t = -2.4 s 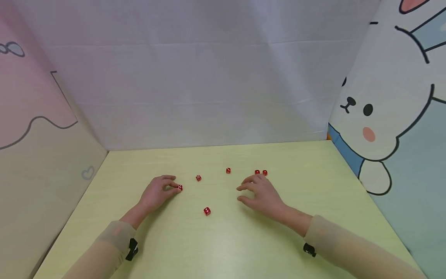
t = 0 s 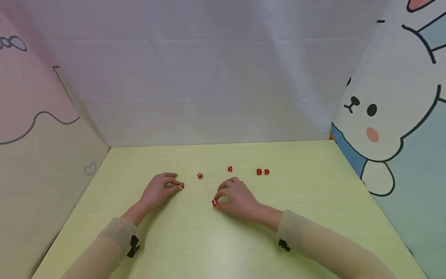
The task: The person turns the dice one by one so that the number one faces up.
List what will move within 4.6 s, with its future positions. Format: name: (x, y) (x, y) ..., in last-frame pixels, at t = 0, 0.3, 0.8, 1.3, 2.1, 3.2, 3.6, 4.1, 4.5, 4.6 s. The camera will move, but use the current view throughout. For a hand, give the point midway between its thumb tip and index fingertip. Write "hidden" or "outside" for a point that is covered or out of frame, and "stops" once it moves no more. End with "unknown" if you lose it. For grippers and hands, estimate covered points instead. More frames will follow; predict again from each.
small red die: (215, 203) (225, 197) (242, 191) (253, 192) (254, 196) stops
right hand: (215, 204) (225, 198) (242, 193) (253, 194) (254, 198) stops

